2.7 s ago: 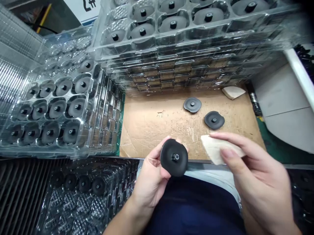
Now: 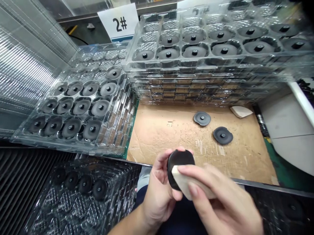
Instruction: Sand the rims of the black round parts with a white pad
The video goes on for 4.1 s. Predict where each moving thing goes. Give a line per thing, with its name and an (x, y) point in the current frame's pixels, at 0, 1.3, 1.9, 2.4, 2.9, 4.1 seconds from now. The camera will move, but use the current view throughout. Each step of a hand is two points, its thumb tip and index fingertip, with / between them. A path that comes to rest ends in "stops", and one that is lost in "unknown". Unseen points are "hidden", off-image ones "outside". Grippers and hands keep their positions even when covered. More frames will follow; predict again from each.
black round plastic part: (181, 168) (194, 190) (198, 203) (189, 200) (191, 204) (194, 193)
left hand: (184, 193)/(167, 152) (173, 161)/(209, 170) (180, 165)/(223, 195) (181, 163)/(206, 193) (186, 168)/(203, 190) (189, 162)/(209, 190)

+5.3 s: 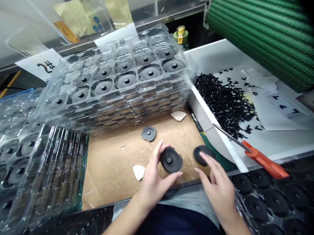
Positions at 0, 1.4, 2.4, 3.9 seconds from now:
black round plastic part: (204, 155) (184, 167) (184, 167) (157, 197)
black round plastic part: (171, 160) outside outside outside
left hand: (179, 172)/(161, 142) outside/(87, 210) outside/(92, 205) outside/(118, 205)
right hand: (197, 168)/(197, 154) (77, 234)/outside (106, 217)/(112, 230) (152, 219)/(151, 181)

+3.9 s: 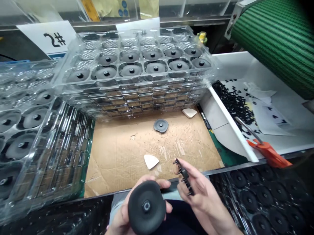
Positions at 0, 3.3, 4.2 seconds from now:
black round plastic part: (184, 177) (205, 146) (202, 147)
black round plastic part: (147, 207) (129, 176) (129, 178)
white triangular sanding pad: (151, 161) (151, 161) (158, 160)
left hand: (123, 210)/(151, 180) (118, 183)/(128, 166) (121, 187)/(129, 165)
right hand: (193, 190)/(178, 163) (201, 150)/(212, 135) (154, 162)/(149, 157)

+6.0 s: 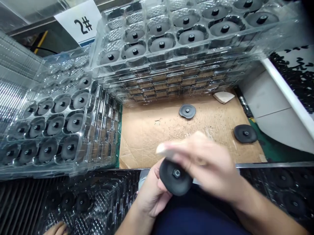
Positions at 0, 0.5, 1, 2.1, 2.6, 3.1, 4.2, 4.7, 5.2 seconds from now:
black round plastic part: (176, 175) (173, 170) hidden (178, 182) (176, 171) (175, 168) (171, 167) (181, 177) (176, 178)
white triangular sanding pad: (166, 151) (193, 151) hidden hidden (193, 180) (177, 166) (177, 182) (182, 162) (184, 142)
left hand: (177, 180)/(179, 153) (162, 175)/(174, 151) unknown
right hand: (181, 156)/(166, 153) (191, 154)/(184, 146) (184, 185)/(166, 176) (192, 180)/(170, 185) (203, 187)/(186, 178) (197, 181)/(177, 176) (177, 178)/(160, 171) (202, 176)/(178, 174) (192, 150)/(175, 150)

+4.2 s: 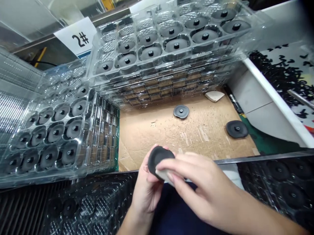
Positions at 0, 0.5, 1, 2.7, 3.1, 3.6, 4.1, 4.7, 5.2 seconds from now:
black round plastic part: (161, 163) (171, 171) (167, 172) (174, 174) (171, 166) (181, 165) (181, 164) (181, 162) (168, 166)
white triangular sanding pad: (165, 175) (168, 156) (172, 138) hidden hidden hidden hidden (191, 139) (172, 150)
left hand: (165, 170)/(162, 149) (165, 171)/(170, 148) (154, 176)/(168, 151) (163, 171)/(177, 158) (160, 169)/(174, 149) (183, 172)/(176, 146) unknown
right hand: (164, 170)/(150, 166) (184, 166)/(165, 167) (179, 144)/(164, 146) (176, 156)/(161, 161) (190, 155)/(183, 152) (193, 151)/(172, 154) (202, 146)/(181, 150) (202, 147)/(186, 139) (179, 148)/(160, 147)

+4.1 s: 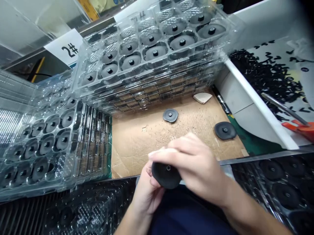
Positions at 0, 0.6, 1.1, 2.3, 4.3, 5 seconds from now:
black round plastic part: (160, 175) (158, 174) (148, 178) (143, 175) hidden (138, 177)
white triangular sanding pad: hidden (166, 152) (148, 163) (127, 184) (125, 186) (159, 143)
right hand: (174, 159)/(156, 163) (178, 159)/(160, 153) (155, 161)/(139, 159) (141, 194)/(127, 188) (133, 192)/(124, 194) (175, 151)/(169, 148)

